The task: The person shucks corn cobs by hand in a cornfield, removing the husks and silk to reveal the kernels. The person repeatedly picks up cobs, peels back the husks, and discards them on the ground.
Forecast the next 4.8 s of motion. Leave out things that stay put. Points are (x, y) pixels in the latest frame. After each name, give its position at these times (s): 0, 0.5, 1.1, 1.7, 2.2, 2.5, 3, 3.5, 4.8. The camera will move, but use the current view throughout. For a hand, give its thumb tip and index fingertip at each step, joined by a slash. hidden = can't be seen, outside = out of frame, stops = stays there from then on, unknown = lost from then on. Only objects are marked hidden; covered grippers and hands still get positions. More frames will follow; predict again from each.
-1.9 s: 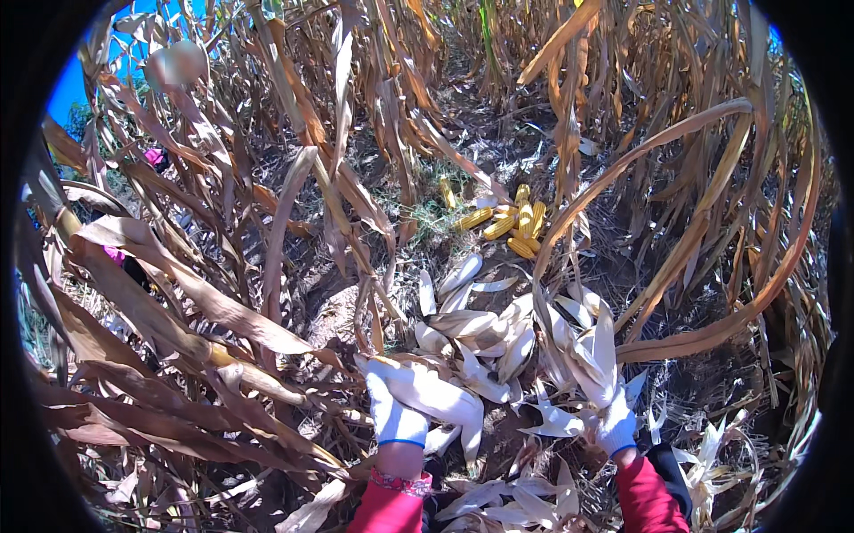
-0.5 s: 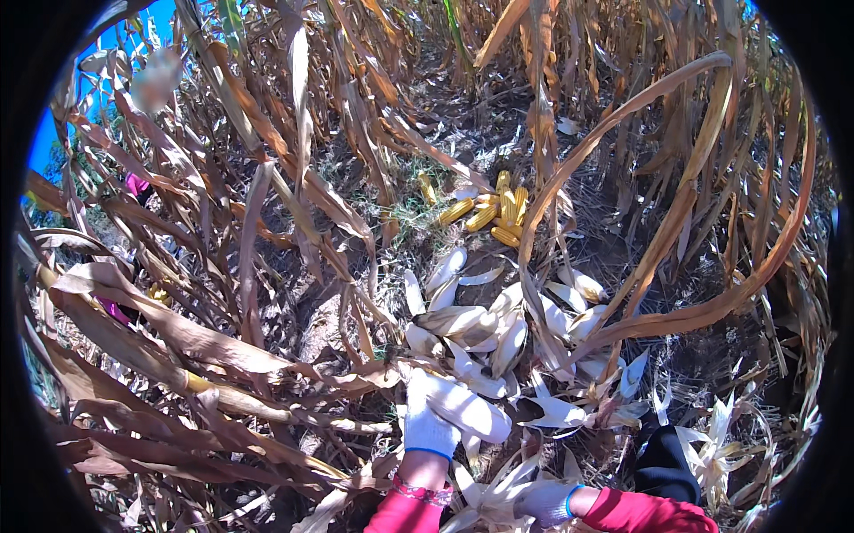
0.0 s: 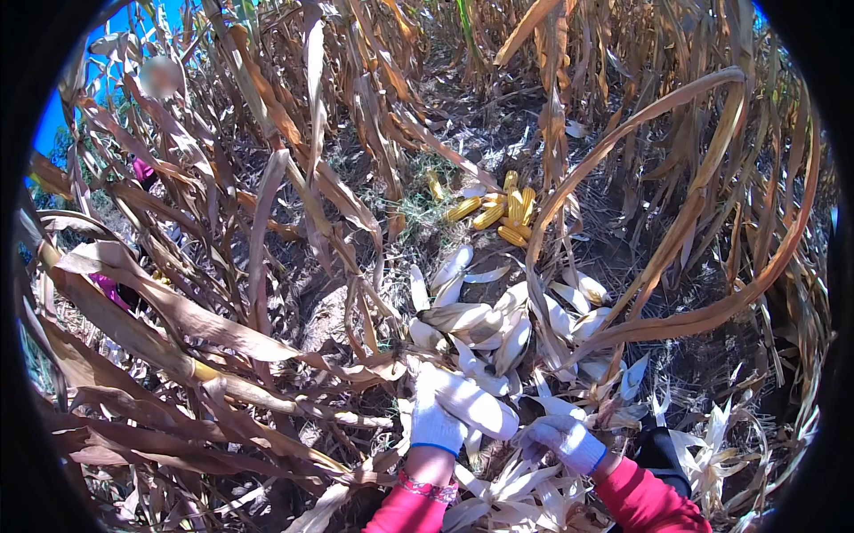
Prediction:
large corn cob: (470, 404) (480, 401) (489, 395) (522, 389) (544, 419) (551, 422) (551, 426) (555, 429) (545, 427)
left hand: (413, 370)/(445, 373) (428, 369)/(454, 369) (437, 366)/(463, 361) (531, 390)/(530, 376) (564, 420)/(553, 393) (564, 427)/(550, 398) (563, 429)/(549, 404) (566, 426)/(552, 408) (552, 411)/(542, 395)
right hand: (533, 436)/(519, 437) (485, 527)/(483, 516) (526, 356)/(521, 314) (531, 432)/(546, 387) (560, 398)/(563, 377) (568, 387)/(565, 380) (571, 386)/(568, 384) (572, 381)/(565, 383) (569, 383)/(558, 386)

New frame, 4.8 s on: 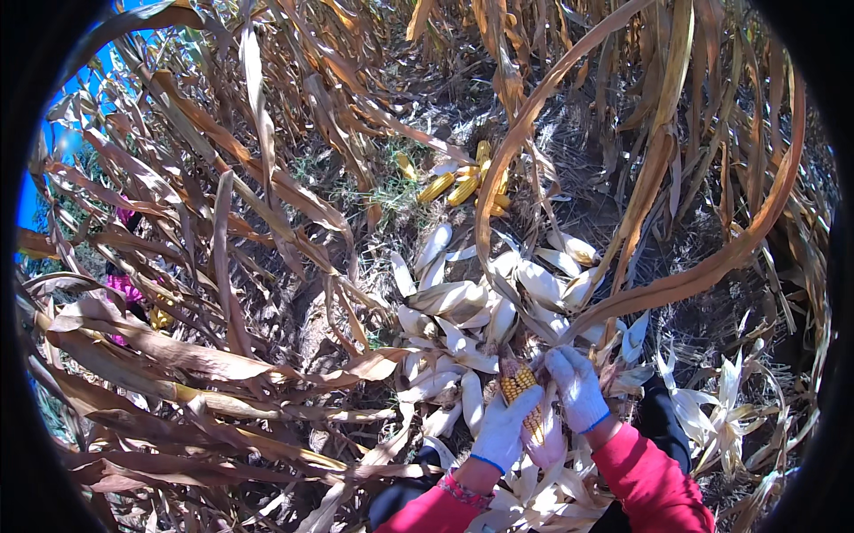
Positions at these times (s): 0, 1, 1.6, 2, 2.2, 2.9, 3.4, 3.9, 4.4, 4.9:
large corn cob: (530, 408) (507, 399) (460, 385) (449, 385) (467, 387) (527, 421) (516, 407) (453, 396) (515, 399) (521, 391)
left hand: (536, 390)/(525, 373) (503, 380)/(497, 368) (442, 360)/(453, 360) (428, 360)/(444, 359) (463, 367)/(467, 358) (545, 418)/(537, 387) (517, 389)/(515, 375) (442, 365)/(442, 359) (491, 380)/(495, 380) (479, 384)/(476, 377)
right hand: (549, 359)/(539, 363) (535, 389)/(532, 374) (539, 466)/(538, 465) (542, 418)/(547, 403) (547, 387)/(546, 379) (539, 373)/(535, 366) (545, 348)/(537, 351) (517, 464)/(515, 462) (502, 442)/(505, 398) (533, 399)/(511, 394)

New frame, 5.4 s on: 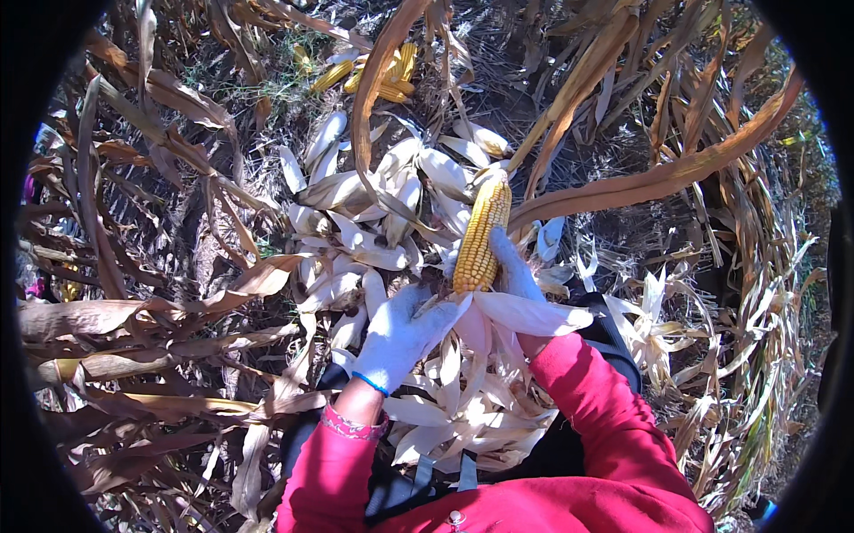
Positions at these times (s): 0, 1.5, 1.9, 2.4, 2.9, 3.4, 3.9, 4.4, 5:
large corn cob: (482, 237) (412, 287) (435, 313) (492, 329) (461, 295) (467, 289) (423, 341) (419, 98) (419, 98)
short corn cob: (345, 329) (345, 329) (345, 329) (345, 329) (345, 329) (345, 329) (345, 329) (345, 329) (349, 346)
left hand: (450, 307)/(440, 302) (437, 300)/(434, 294) (459, 333)/(457, 316) (478, 355)/(470, 311) (476, 337)/(440, 304) (485, 339)/(447, 313) (503, 334)/(489, 312) (480, 325)/(467, 306) (452, 331)/(439, 304)
right hand: (500, 231)/(469, 231) (411, 375)/(409, 360) (436, 411)/(441, 408) (421, 443)/(413, 437) (489, 283)/(468, 272) (485, 305)/(471, 292) (409, 340)/(408, 344) (325, 298)/(330, 289) (356, 343)/(349, 331)

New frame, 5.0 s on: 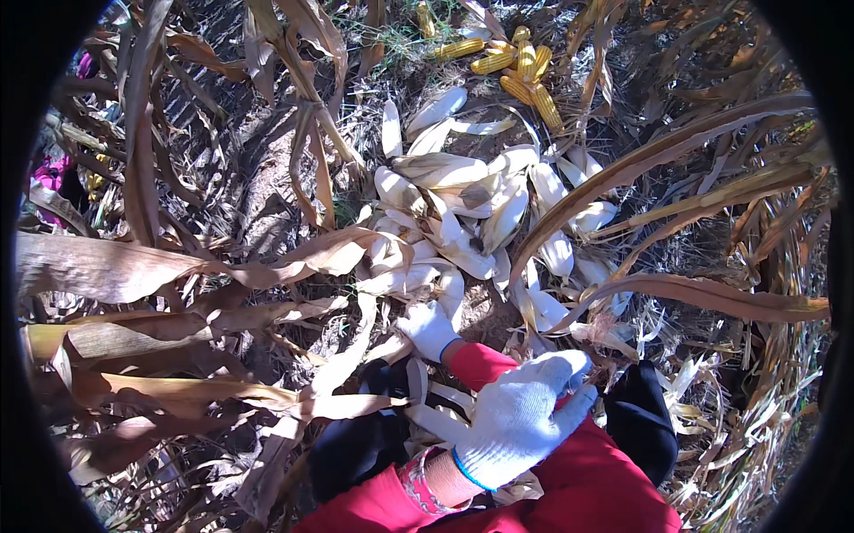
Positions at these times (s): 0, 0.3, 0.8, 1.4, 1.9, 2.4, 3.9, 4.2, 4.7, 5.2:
short corn cob: (400, 340) (460, 285) (548, 371) (558, 361) (555, 358) (485, 329) (570, 319) (581, 326) (631, 312) (611, 293)
left hand: (584, 389)/(577, 358) (548, 338)/(536, 309) (564, 347)/(560, 323) (575, 360)/(556, 320) (536, 303)/(542, 304) (443, 265)/(465, 262) (533, 313)/(542, 309) (531, 311)/(543, 309) (574, 378)/(558, 350) (575, 373)/(553, 343)
right hand: (407, 337)/(403, 323) (466, 339)/(459, 312) (576, 369)/(554, 343) (581, 334)/(577, 320) (601, 328)/(596, 325) (537, 434)/(536, 417) (579, 358)/(553, 318) (574, 341)/(563, 311) (647, 299)/(636, 290) (569, 340)/(559, 344)

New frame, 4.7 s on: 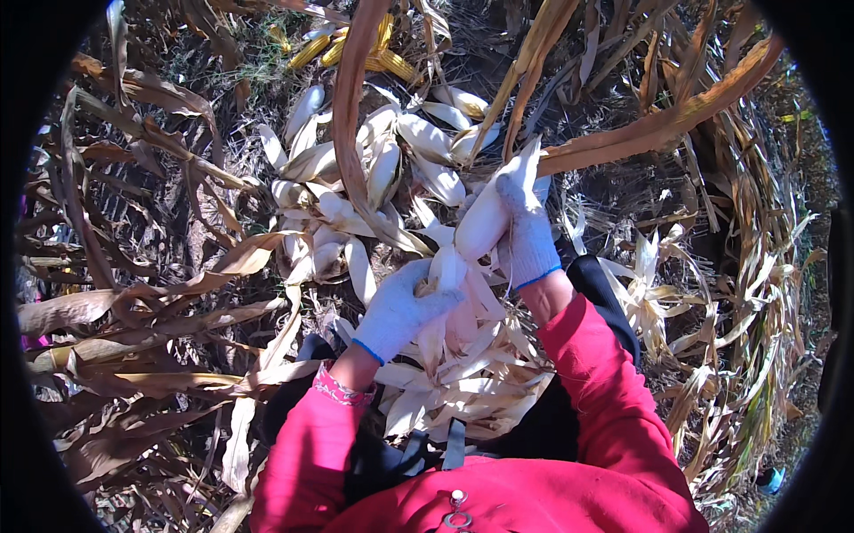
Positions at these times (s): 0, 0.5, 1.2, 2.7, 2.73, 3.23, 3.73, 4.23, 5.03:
short corn cob: (494, 207) (474, 198) (454, 250) (425, 250) (424, 251) (429, 270) (391, 276) (310, 256) (418, 246)
left hand: (447, 288)/(435, 269) (454, 284)/(430, 265) (464, 305)/(443, 257) (447, 288)/(407, 249) (448, 288)/(408, 251) (431, 283)/(441, 260) (353, 228)/(384, 239) (238, 226)/(275, 224) (346, 226)/(367, 231)
right hand: (494, 186)/(488, 184) (440, 256)/(439, 264) (407, 341)/(403, 332) (443, 222)/(450, 213) (442, 223)/(452, 213) (440, 264)/(437, 243) (437, 350)/(427, 338) (451, 418)/(435, 396) (416, 287)/(409, 271)

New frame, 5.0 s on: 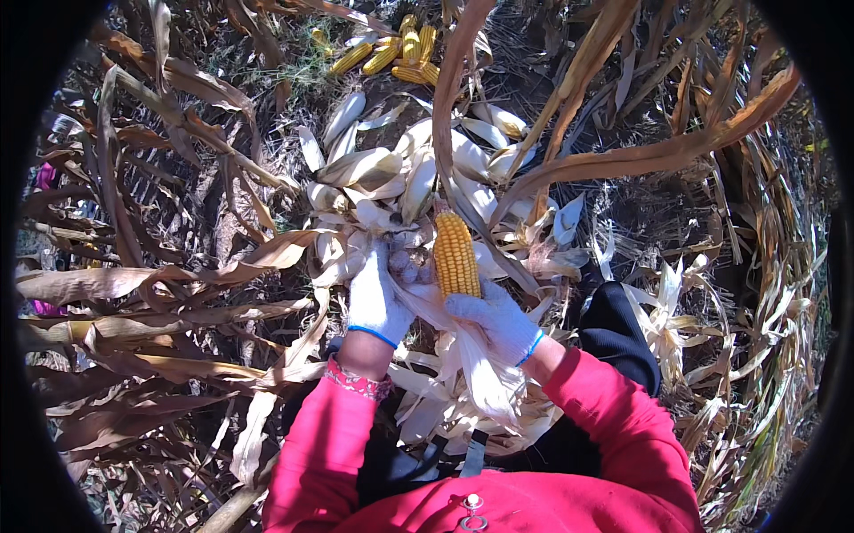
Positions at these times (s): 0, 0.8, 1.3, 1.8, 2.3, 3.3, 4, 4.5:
short corn cob: (455, 260) (461, 281) (500, 216) (423, 265) (471, 291) hidden (404, 93) (404, 93)
corn cob in pale husk: (390, 276) (390, 276) (390, 276) (390, 276) (390, 276) (390, 276) (394, 265) (504, 246)
left hand: (386, 234)/(406, 241) (416, 241)/(417, 246) (439, 300)/(431, 273) (417, 248)/(418, 242) (484, 318)/(462, 274) (472, 354)/(470, 353) (465, 300)/(454, 281) (504, 293)/(462, 226)
right hand: (451, 299)/(443, 283) (473, 312)/(443, 295) (494, 266)/(509, 226) (437, 318)/(430, 302) (450, 413)/(439, 388) (382, 220)/(382, 211) (405, 297)/(388, 282) (505, 258)/(491, 235)

